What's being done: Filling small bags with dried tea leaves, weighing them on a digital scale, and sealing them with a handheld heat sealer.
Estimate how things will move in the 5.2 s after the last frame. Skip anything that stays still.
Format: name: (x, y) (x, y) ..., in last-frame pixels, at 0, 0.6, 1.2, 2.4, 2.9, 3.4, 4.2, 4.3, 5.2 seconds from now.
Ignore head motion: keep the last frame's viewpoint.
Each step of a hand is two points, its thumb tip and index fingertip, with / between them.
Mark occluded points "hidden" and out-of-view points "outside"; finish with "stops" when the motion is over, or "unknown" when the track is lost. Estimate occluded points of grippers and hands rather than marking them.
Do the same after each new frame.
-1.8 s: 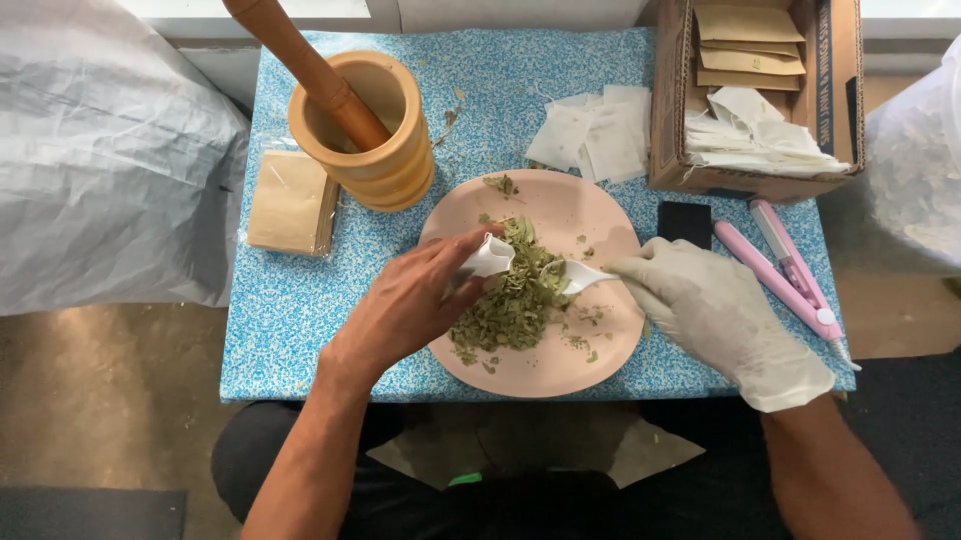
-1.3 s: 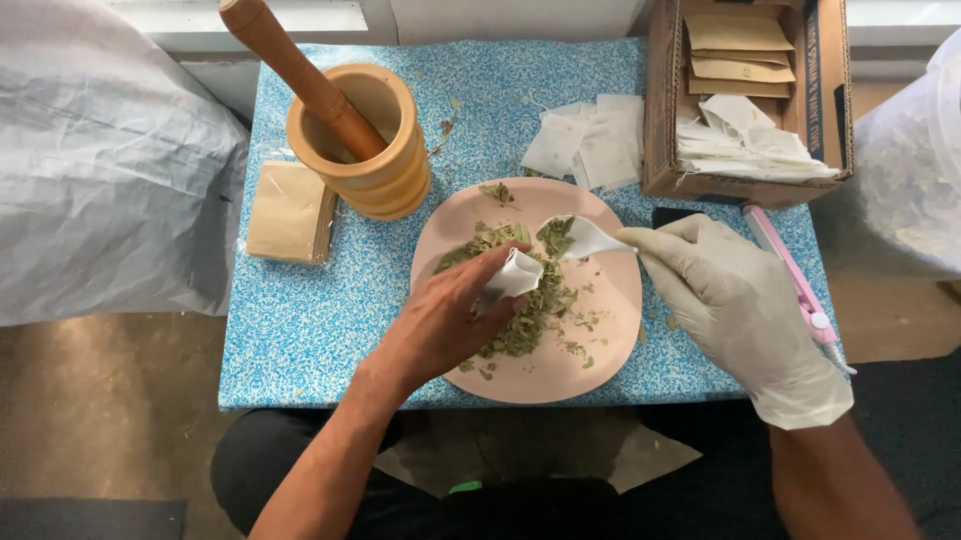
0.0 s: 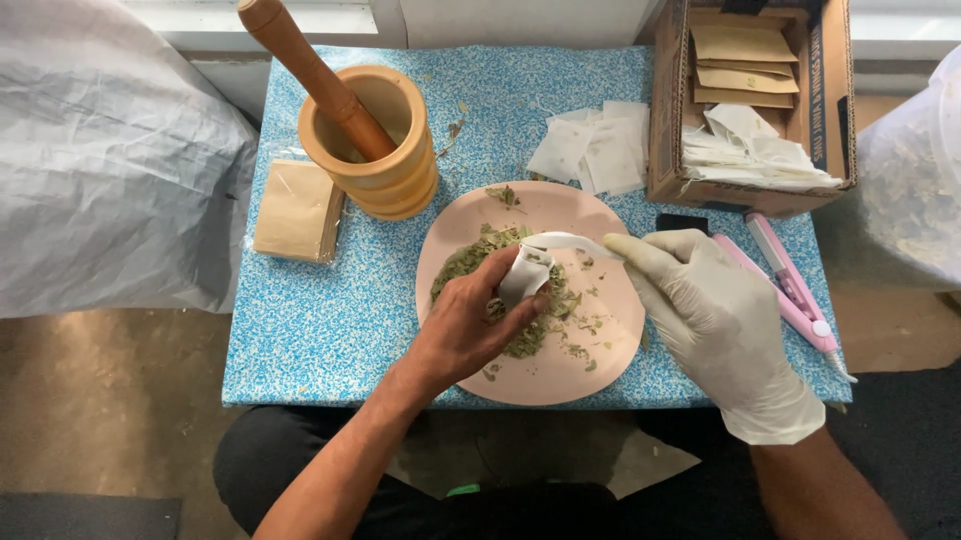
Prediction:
white filter tea bag: (524, 276) (438, 224) (479, 248) (519, 271) (520, 283) (542, 295) (552, 292) (568, 275) (559, 270)
white plastic spoon: (578, 243) (606, 254) (603, 248) (605, 229) (578, 276) (594, 293) stops
left hand: (541, 304)/(525, 252) (466, 245)/(448, 188) (501, 276)/(488, 216) (529, 291)/(526, 242) (529, 293)/(528, 248) (555, 304)/(552, 264) (536, 284)/(554, 269) (523, 284)/(545, 266) (523, 276)/(534, 265)
right hand: (630, 270)/(614, 232) (628, 271)/(622, 252) (630, 260)/(620, 244) (649, 250)/(635, 220) (599, 296)/(596, 277) (535, 313)/(553, 300) (577, 281)/(573, 268) (598, 267)/(594, 256) (584, 269)/(592, 233)

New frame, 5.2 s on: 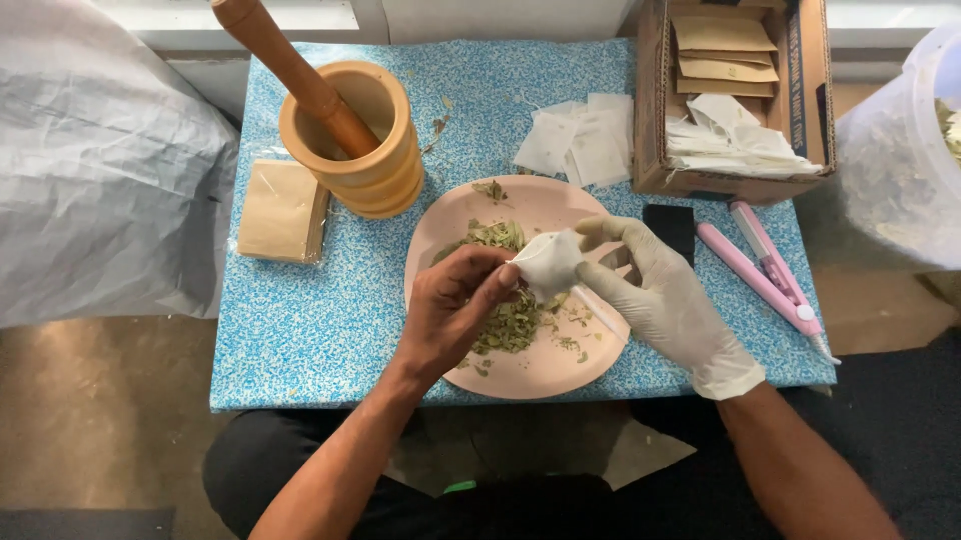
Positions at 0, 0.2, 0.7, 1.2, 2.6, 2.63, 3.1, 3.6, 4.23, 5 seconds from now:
white filter tea bag: (548, 264) (552, 270) (573, 252) (669, 214) (667, 216) (667, 216) (667, 216) (661, 214) (660, 216) (531, 299)
left hand: (512, 271)/(523, 259) (518, 272)/(526, 264) (507, 260)/(517, 247) (436, 228)/(444, 212) (476, 266)/(486, 247) (473, 264)/(484, 246) (438, 257)/(449, 248) (449, 264)/(460, 255) (456, 266)/(467, 260) (546, 320)/(528, 241)
right hand: (572, 263)/(580, 226) (568, 286)/(574, 262) (599, 277)/(594, 256) (705, 225)/(691, 203) (745, 206)/(739, 202) (744, 206)/(737, 202) (715, 220)/(708, 205) (678, 234)/(681, 213) (680, 227)/(679, 224) (519, 304)/(524, 287)

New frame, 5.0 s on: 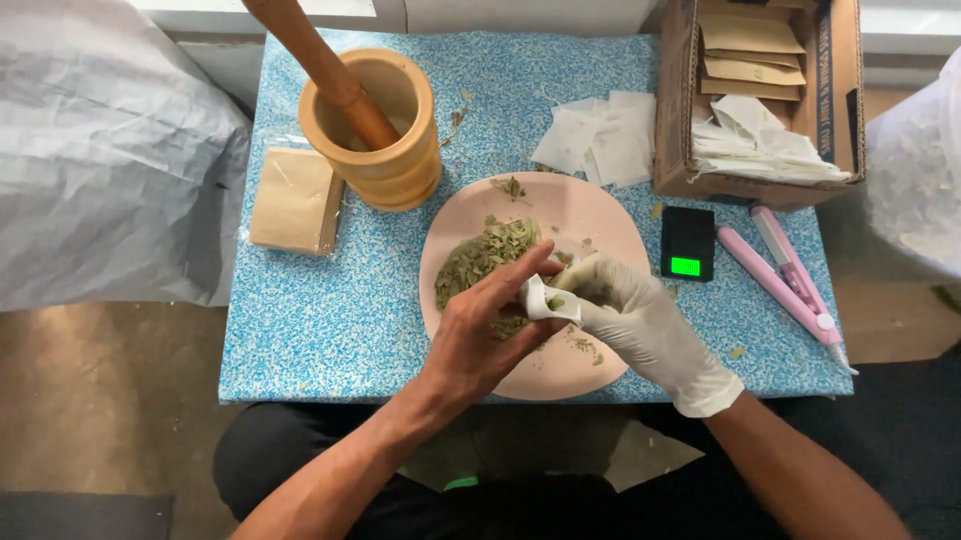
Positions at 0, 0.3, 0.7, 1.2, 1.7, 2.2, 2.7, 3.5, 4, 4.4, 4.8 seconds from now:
white filter tea bag: (551, 301) (514, 275) (498, 267) (503, 268) (517, 282) (525, 274) (525, 271) (480, 242) (530, 264) (561, 287) (698, 220)
white plastic spoon: (587, 285) (587, 285) (586, 278) (600, 241) (574, 275) (573, 282) (575, 280) (591, 269) (602, 286) stops
left hand: (564, 322)/(549, 241) (515, 300)/(517, 223) (508, 289)/(505, 222) (503, 291)/(498, 222) (523, 323)/(511, 213) (506, 288)/(515, 252) (504, 282)/(512, 251) (460, 264)/(454, 231) (505, 274)/(497, 226) (535, 301)/(534, 241) (461, 247)/(459, 206)
right hand: (536, 305)/(541, 287) (592, 283)/(590, 260) (591, 297)/(605, 285) (631, 263)/(627, 232) (606, 292)/(586, 263) (594, 294)/(576, 272) (596, 285)/(578, 266) (616, 281)/(607, 269) (608, 285)/(615, 228) (592, 303)/(586, 271) (718, 225)/(725, 224)

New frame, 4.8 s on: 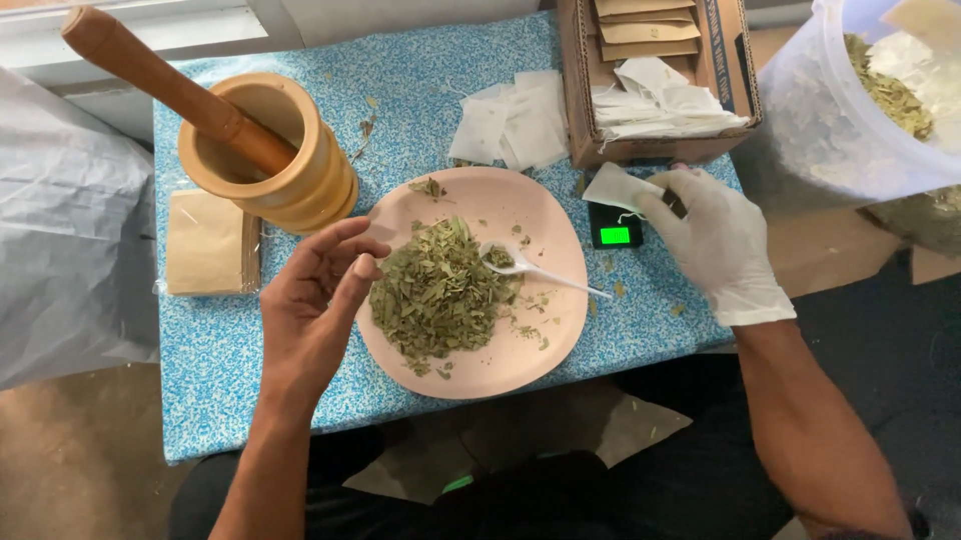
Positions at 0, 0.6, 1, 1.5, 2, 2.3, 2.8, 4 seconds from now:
white filter tea bag: (620, 189) (613, 209) (613, 209) (613, 209) (610, 203) (621, 204) (623, 204) (521, 260)
left hand: (371, 261)/(365, 220) (354, 261)/(351, 227) (345, 262)/(341, 228) (354, 265)/(349, 232) (347, 270)/(343, 237) (344, 269)/(341, 236) (344, 268)/(342, 237) (456, 316)/(458, 254)
right hand: (639, 191)/(648, 188) (686, 228)/(732, 167) (705, 253)/(735, 232) (656, 211)/(645, 200) (611, 210)/(622, 186) (649, 183)/(639, 166) (671, 206)/(668, 184) (555, 238)/(525, 218)

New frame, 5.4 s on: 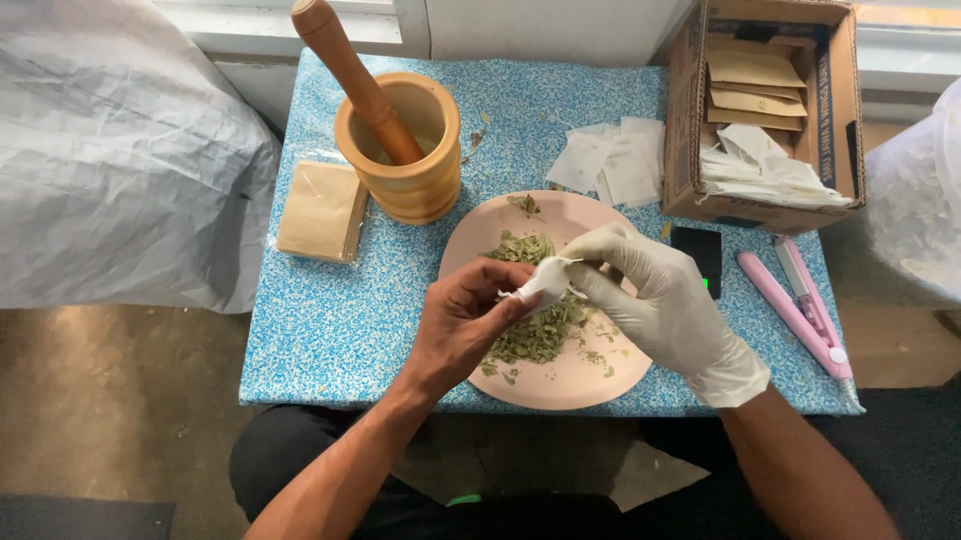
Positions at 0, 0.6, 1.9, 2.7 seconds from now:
white filter tea bag: (545, 282) (546, 288) (515, 257) (528, 272)
pink handheld heat sealer: (800, 307) (800, 307) (800, 307) (836, 308)
left hand: (537, 297)/(537, 284) (530, 290)/(536, 280) (508, 268)/(523, 265) (511, 271)/(535, 273)
right hand: (565, 271)/(555, 258) (559, 283)/(561, 270) (838, 307)/(844, 308) (799, 339)/(812, 289)

